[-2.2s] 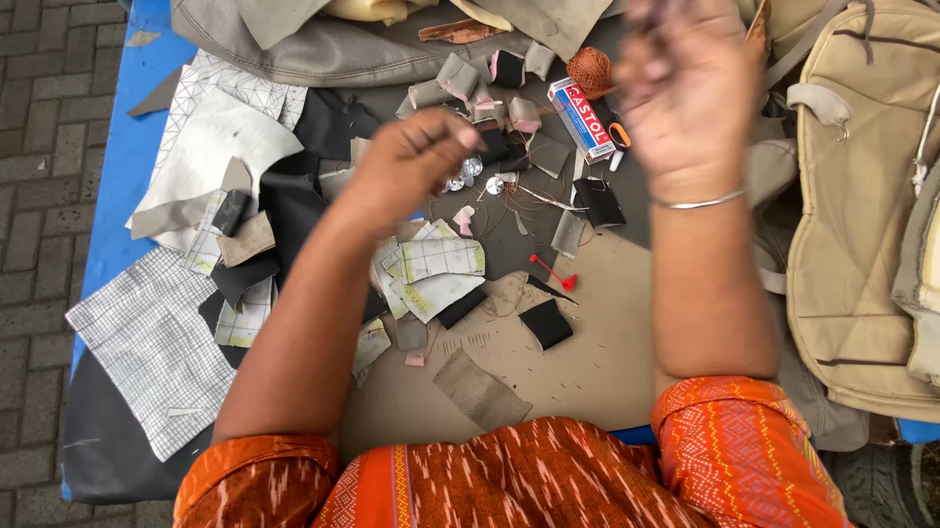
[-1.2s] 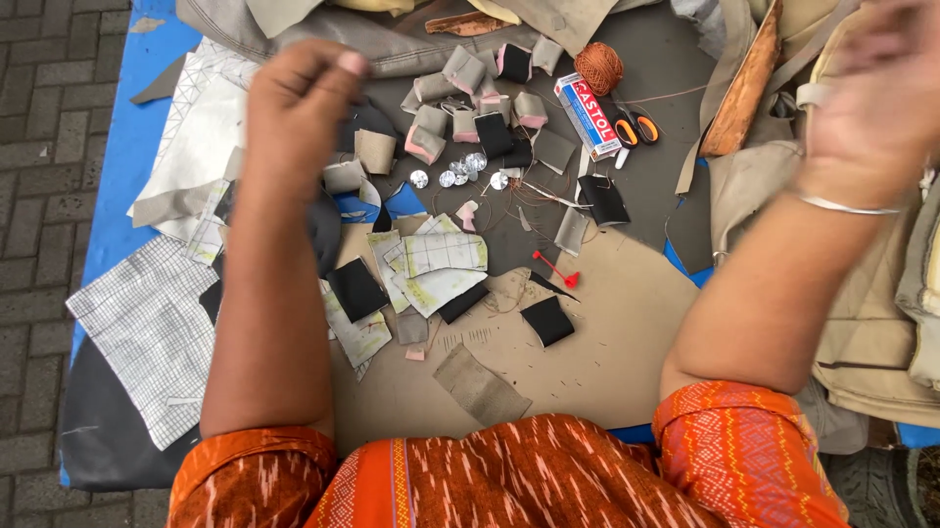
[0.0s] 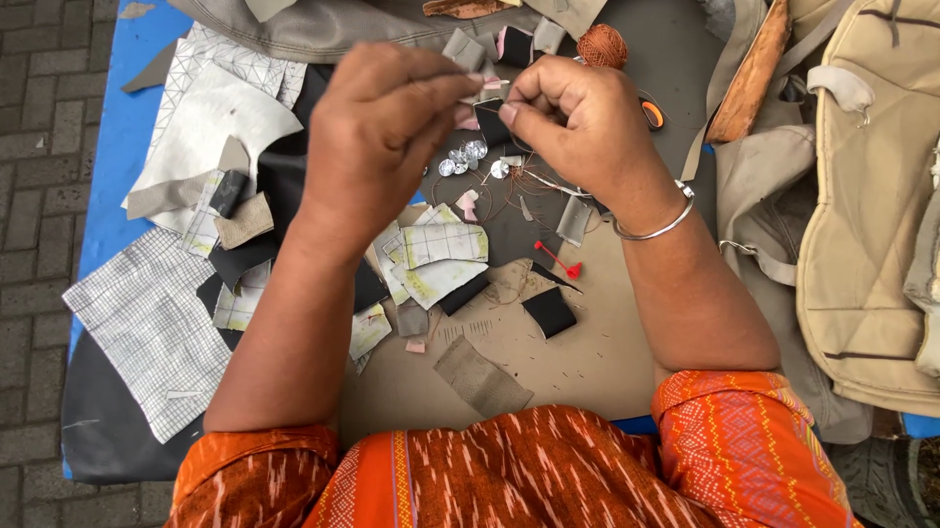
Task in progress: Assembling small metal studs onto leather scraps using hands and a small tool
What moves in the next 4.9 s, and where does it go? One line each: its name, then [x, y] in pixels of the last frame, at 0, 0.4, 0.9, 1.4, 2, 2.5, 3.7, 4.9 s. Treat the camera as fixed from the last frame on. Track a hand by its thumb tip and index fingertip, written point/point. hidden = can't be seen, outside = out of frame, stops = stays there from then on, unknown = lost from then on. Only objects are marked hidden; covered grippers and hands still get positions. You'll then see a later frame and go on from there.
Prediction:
thin brown thread: [507, 106] [506, 113] [506, 115] [506, 123] [490, 109] [487, 109] [486, 101] [488, 96]
left hand: [473, 102]/[478, 83] [489, 133]/[492, 112] [495, 138]/[495, 136] [478, 111]/[483, 102] [482, 99]/[486, 88] [487, 103]/[461, 101] [476, 106]/[475, 100] [479, 101]/[477, 89]
right hand: [505, 109]/[516, 114] [503, 109]/[513, 110] [514, 93]/[523, 97] [503, 97]/[514, 103] [487, 122]/[492, 130] [493, 112]/[499, 111] [493, 96]/[497, 97] [496, 92]/[499, 97]

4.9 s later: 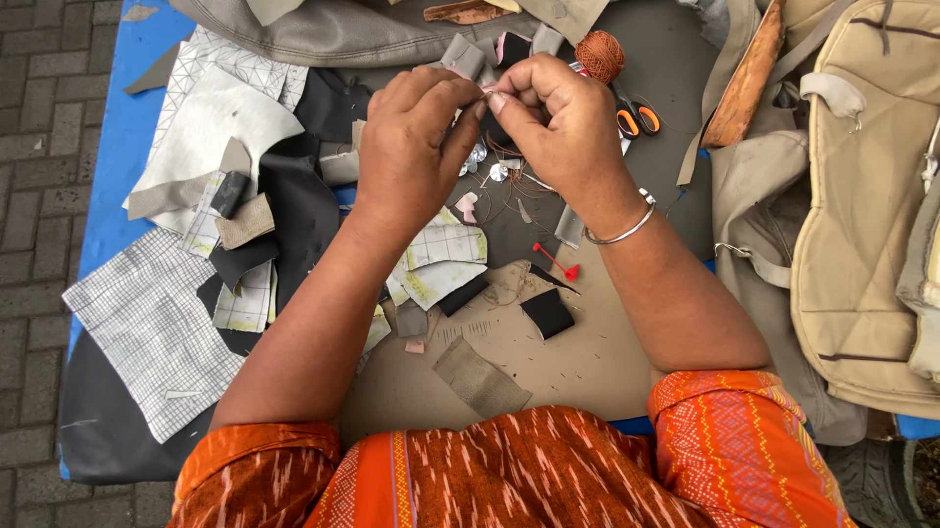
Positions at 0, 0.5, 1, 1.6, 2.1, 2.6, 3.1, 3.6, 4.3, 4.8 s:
thin brown thread: [488, 100] [487, 100] [485, 100] [496, 139] [495, 134] [481, 87] [488, 119] [487, 95] [500, 38] [650, 71]
left hand: [479, 105]/[476, 94] [470, 108]/[470, 108] [470, 100]/[470, 111] [473, 102]/[476, 94] [473, 96]/[471, 99] [452, 83]/[451, 90] [488, 110]/[484, 93] [459, 98]/[454, 99] [354, 51]/[356, 75] [291, 40]/[289, 60]
right hand: [496, 96]/[499, 101] [499, 93]/[499, 100] [496, 91]/[497, 98] [498, 94]/[496, 92] [493, 91]/[491, 88] [500, 86]/[501, 87] [488, 101]/[489, 98] [501, 94]/[506, 95] [669, 8]/[652, 19] [906, 2]/[911, 29]

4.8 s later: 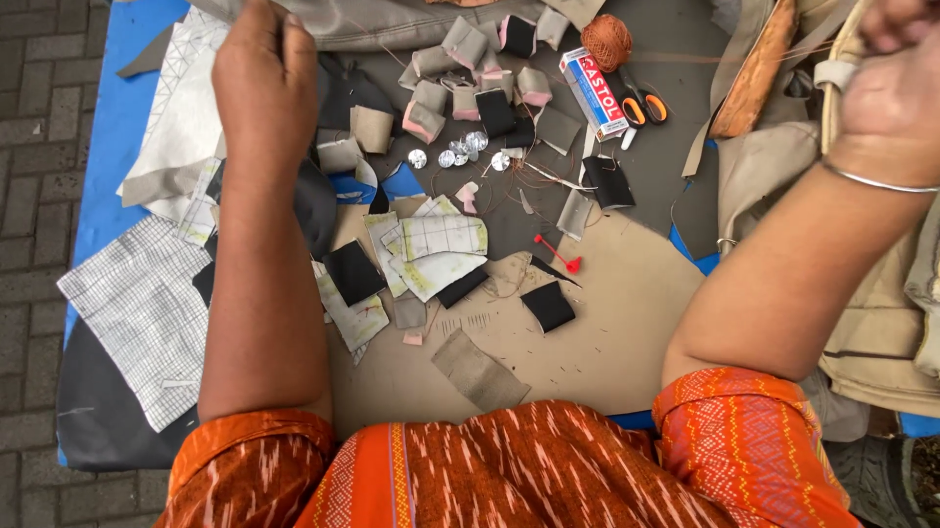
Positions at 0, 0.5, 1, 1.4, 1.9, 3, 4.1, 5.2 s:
thin brown thread: [661, 57] [564, 25] [701, 67] [694, 121] hidden hidden hidden hidden
left hand: [291, 22]/[289, 43] [196, 3]/[207, 27] [457, 123]/[448, 107] [462, 156]/[466, 135] [464, 141]/[466, 126] [436, 141]/[424, 99] [464, 97]/[462, 64] [467, 106]/[463, 92]
right hand: outside/[933, 15] outside outside outside [482, 111]/[485, 93] [481, 133]/[481, 119] [474, 103]/[466, 74] [480, 113]/[483, 100]

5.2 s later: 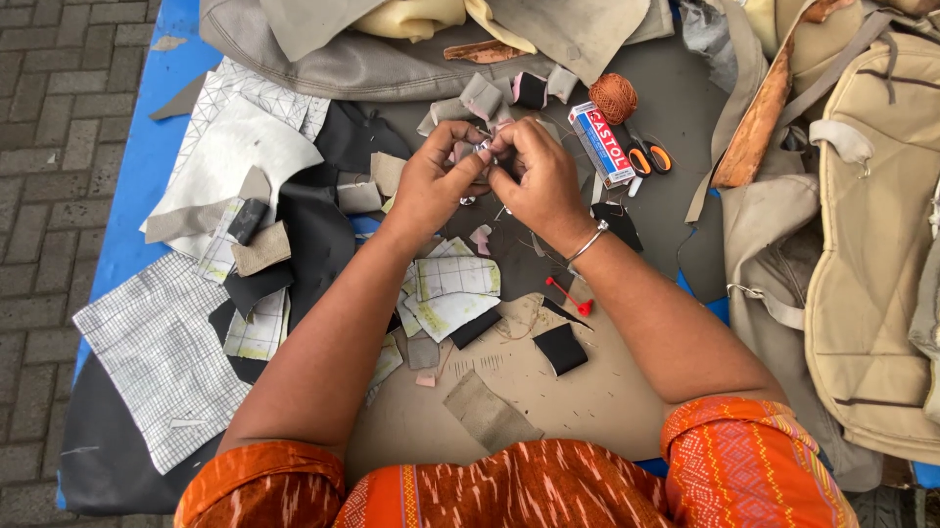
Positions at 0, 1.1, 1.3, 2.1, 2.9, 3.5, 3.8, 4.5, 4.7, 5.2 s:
silver metal stud: [483, 148] [487, 141] [483, 140] [473, 141] [473, 139] [460, 129] [475, 137] [489, 146] [493, 149] [483, 138]
silver metal stud: hidden [494, 134] [492, 131] [484, 135] [501, 136] [497, 144] [487, 215] stops
left hand: [481, 154]/[477, 141] [494, 160]/[483, 121] [484, 154]/[482, 132] [460, 136]/[470, 114] [469, 141]/[475, 125] [454, 133]/[458, 109] [469, 140]/[471, 122] [489, 155]/[491, 134] [493, 156]/[495, 134] [475, 142]/[483, 125]
right hand: [494, 162]/[498, 151] [494, 154]/[509, 140] [494, 151]/[503, 139] [502, 144]/[502, 134] [508, 140]/[508, 132] [510, 141]/[497, 126] [499, 139]/[494, 127] [505, 143]/[506, 146] [514, 138]/[513, 140] [533, 109]/[539, 141]

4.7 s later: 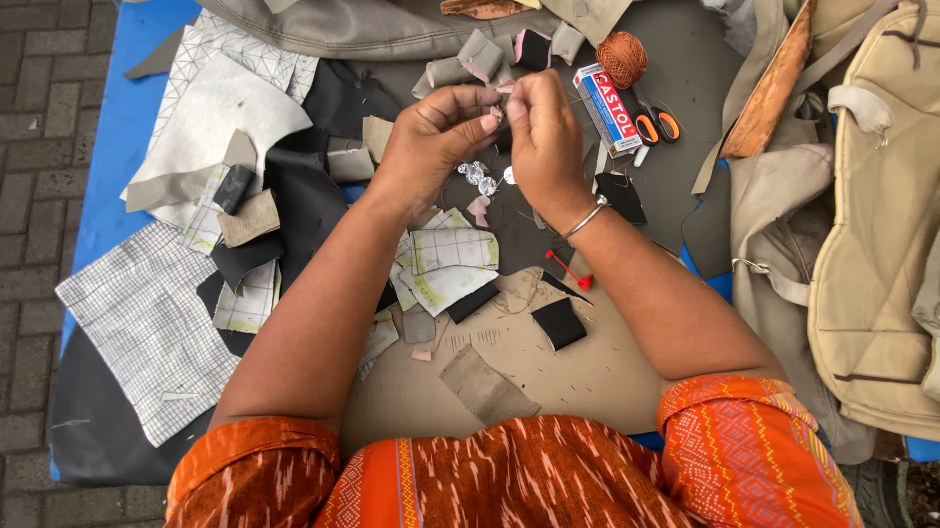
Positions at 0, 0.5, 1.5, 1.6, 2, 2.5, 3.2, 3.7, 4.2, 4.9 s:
thin brown thread: hidden [512, 127] [513, 121] [510, 125] hidden hidden [509, 135] [504, 134] [499, 130] [491, 124]
silver metal stud: [495, 113] [484, 101] [481, 97] [481, 96] [461, 86] [464, 90] [468, 96] [461, 97] [452, 118] [463, 86]
silver metal stud: [486, 186] [486, 186] [486, 186] [486, 186] [486, 186] [475, 133] [502, 90] [493, 91] [489, 118] [517, 185]
left hand: [495, 121]/[498, 96] [476, 105]/[484, 86] [469, 101]/[480, 79] [468, 100]/[479, 77] [461, 97]/[459, 78] [471, 102]/[481, 98] [470, 108]/[465, 89] [482, 109]/[482, 81] [460, 83]/[461, 77] [454, 96]/[450, 54]
right hand: [518, 101]/[517, 104] [539, 69]/[545, 105] [513, 94]/[504, 87] [502, 102]/[505, 74] [504, 95]/[498, 110] [481, 137]/[489, 122] [509, 98]/[514, 87] [504, 99]/[508, 87] [517, 85]/[502, 78] [501, 113]/[484, 83]

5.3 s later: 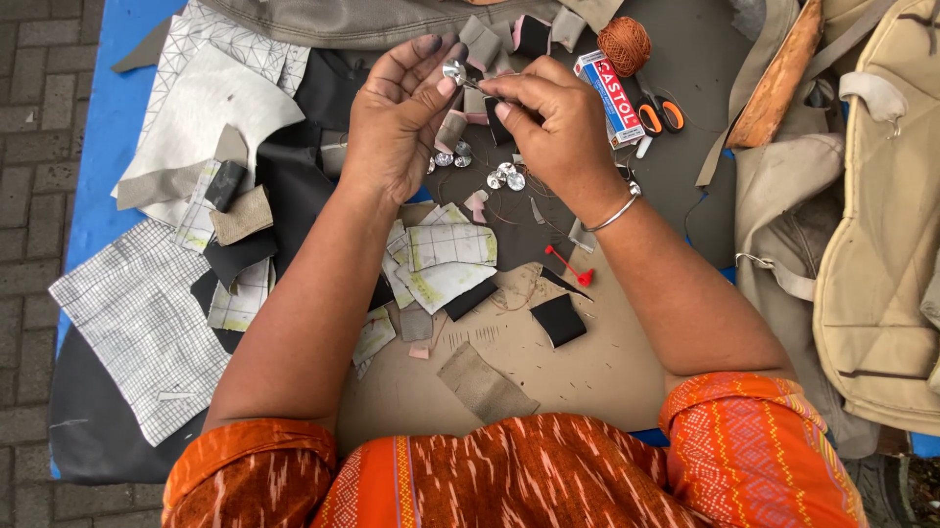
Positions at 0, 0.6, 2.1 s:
thin brown thread: [482, 95] [487, 123] [479, 92]
right hand: [501, 105]/[483, 84] [492, 111]/[482, 95] [482, 119]/[485, 112]

